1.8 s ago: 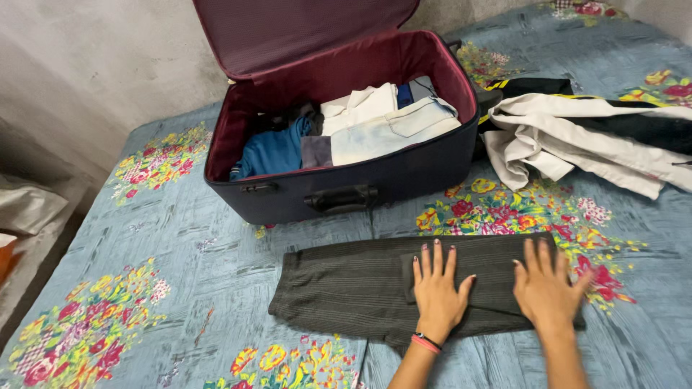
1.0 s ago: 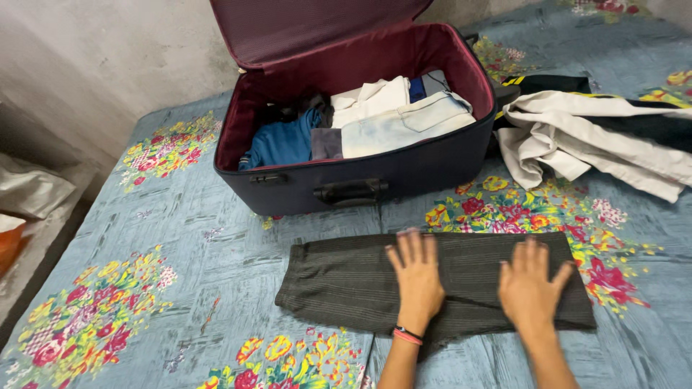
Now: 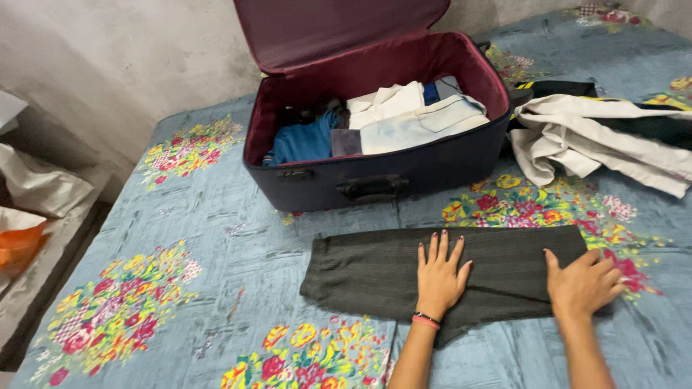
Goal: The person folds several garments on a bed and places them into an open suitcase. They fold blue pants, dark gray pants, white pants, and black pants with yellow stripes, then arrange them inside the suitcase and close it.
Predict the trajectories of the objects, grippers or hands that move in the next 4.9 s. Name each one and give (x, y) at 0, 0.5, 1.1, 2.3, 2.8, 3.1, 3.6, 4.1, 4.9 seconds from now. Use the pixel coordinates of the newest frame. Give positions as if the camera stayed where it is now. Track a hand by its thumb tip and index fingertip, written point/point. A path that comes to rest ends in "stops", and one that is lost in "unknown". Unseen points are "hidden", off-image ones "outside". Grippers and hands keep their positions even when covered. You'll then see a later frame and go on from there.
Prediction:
dark gray pinstriped pants: (465, 277) (373, 306) (354, 286) (339, 275) (346, 273) (351, 274) (355, 268) (359, 82) (379, 112)
left hand: (471, 264)/(460, 237) (371, 251)/(399, 236) (321, 260)/(326, 257) (337, 255)/(316, 240) (314, 255)/(293, 257) (316, 258)/(303, 270) (321, 250)/(314, 253) (306, 91)/(295, 95) (348, 114)/(334, 112)
right hand: (549, 255)/(594, 262) (462, 220)/(469, 199) (344, 249)/(348, 235) (388, 263)/(398, 239) (402, 267)/(409, 244) (404, 271)/(416, 250) (403, 260)/(403, 243) (410, 64)/(406, 46) (408, 120)/(417, 95)

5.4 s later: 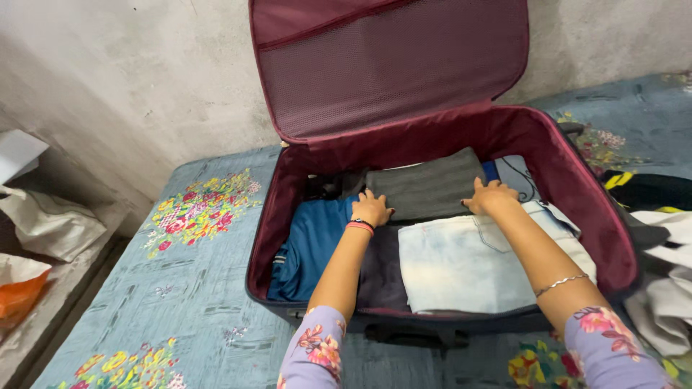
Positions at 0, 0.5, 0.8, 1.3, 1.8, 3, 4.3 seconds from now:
white pants: (662, 281) (662, 281) (662, 281) outside outside outside outside
left hand: (393, 211)/(381, 199) (503, 210)/(491, 201) outside outside outside outside/(377, 385) (263, 375)/(264, 370)
right hand: (461, 202)/(478, 180) (552, 179)/(549, 173) outside outside outside outside outside/(455, 387)

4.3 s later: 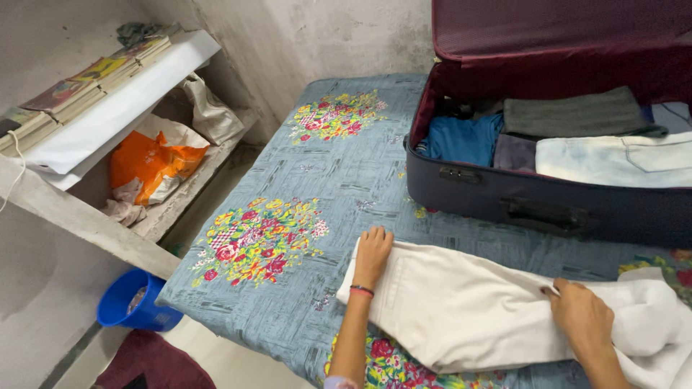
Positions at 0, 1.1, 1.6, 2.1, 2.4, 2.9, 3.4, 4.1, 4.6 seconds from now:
white pants: (497, 313) (535, 329) (561, 338) (548, 334) (553, 334) (592, 344) (581, 329) (619, 352) (587, 347)
left hand: (386, 245)/(387, 242) (561, 321)/(577, 304) (572, 317)/(570, 307) (596, 340)/(619, 334) (613, 347)/(626, 347) (616, 328)/(623, 321) (617, 312)/(599, 302) (624, 308)/(618, 302) (618, 301)/(599, 294)
right hand: (546, 291)/(555, 289) (654, 308)/(659, 271) outside outside outside outside outside outside outside

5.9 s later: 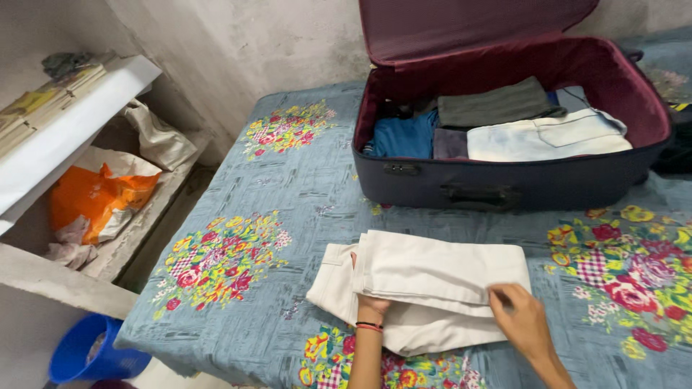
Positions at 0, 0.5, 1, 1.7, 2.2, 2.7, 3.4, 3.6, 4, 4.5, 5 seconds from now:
white pants: (432, 290) (433, 296) (431, 294) (424, 288) (433, 290) (523, 290) (446, 281) (450, 283) (451, 282) (460, 287) (459, 285)
left hand: (355, 257)/(380, 247) (374, 276)/(373, 272) (378, 283)/(379, 265) (361, 269)/(345, 247) (407, 283)/(386, 255) (488, 294)/(482, 271) (403, 272)/(402, 244) (393, 273)/(409, 253) (432, 262)/(416, 238) (428, 259)/(398, 263) (420, 262)/(416, 253)
right hand: (494, 294)/(493, 286) (516, 315)/(520, 308) (525, 311)/(534, 305) (513, 301)/(513, 294) (513, 281)/(523, 286) (566, 247)/(596, 227) (464, 262)/(469, 241) (450, 279)/(471, 250) (445, 290)/(464, 260) (483, 301)/(518, 281) (500, 301)/(512, 282)

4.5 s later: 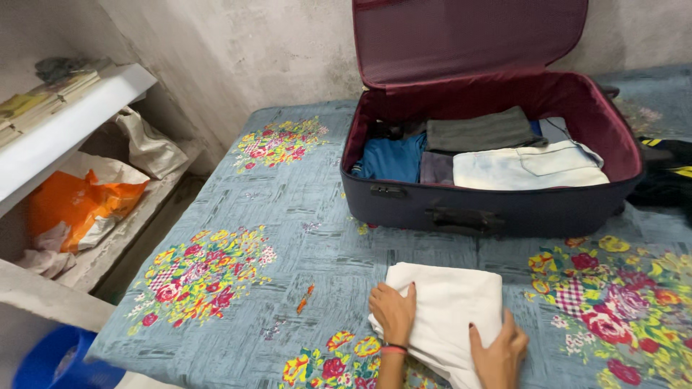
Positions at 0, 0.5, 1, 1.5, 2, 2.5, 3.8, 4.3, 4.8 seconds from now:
white pants: (446, 313) (445, 311) (422, 113) (410, 141) (400, 145) (401, 143) (416, 144) stops
black pants with yellow stripes: hidden hidden hidden hidden hidden hidden (684, 287) (533, 297) (461, 296)
left hand: (414, 283)/(384, 285) (406, 285)/(402, 276) (376, 112)/(367, 107) (371, 127)/(366, 121) (402, 169)/(383, 152) (427, 175)/(424, 169) (622, 315)/(627, 301) (383, 320)/(398, 307) (306, 274)/(296, 271)
right hand: (468, 328)/(503, 308) (485, 328)/(497, 309) (466, 112)/(483, 74) (441, 141)/(441, 129) (414, 159)/(425, 142) (437, 183)/(432, 173) (592, 327)/(608, 319) (406, 323)/(400, 310) (560, 296)/(545, 275)

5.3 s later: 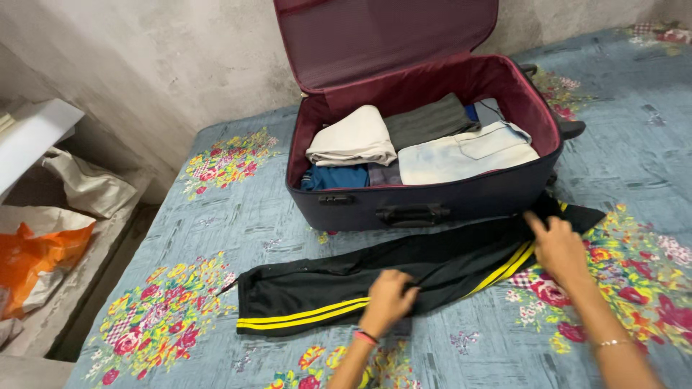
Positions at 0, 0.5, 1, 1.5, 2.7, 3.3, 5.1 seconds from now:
black pants with yellow stripes: (411, 270) (409, 274) (404, 274) (412, 275) (445, 274) (456, 300) (493, 289)
left hand: (411, 287)/(405, 278) (511, 266)/(486, 248) (546, 238)/(529, 214) (565, 216)/(563, 208) (436, 303)/(440, 283) (448, 363)/(464, 324) (466, 279)/(468, 269)
right hand: (542, 241)/(532, 214) (554, 222)/(576, 205) (608, 259)/(602, 237) (655, 286)/(633, 278) (614, 258)/(617, 259) (657, 281)/(663, 277) (614, 245)/(638, 232)

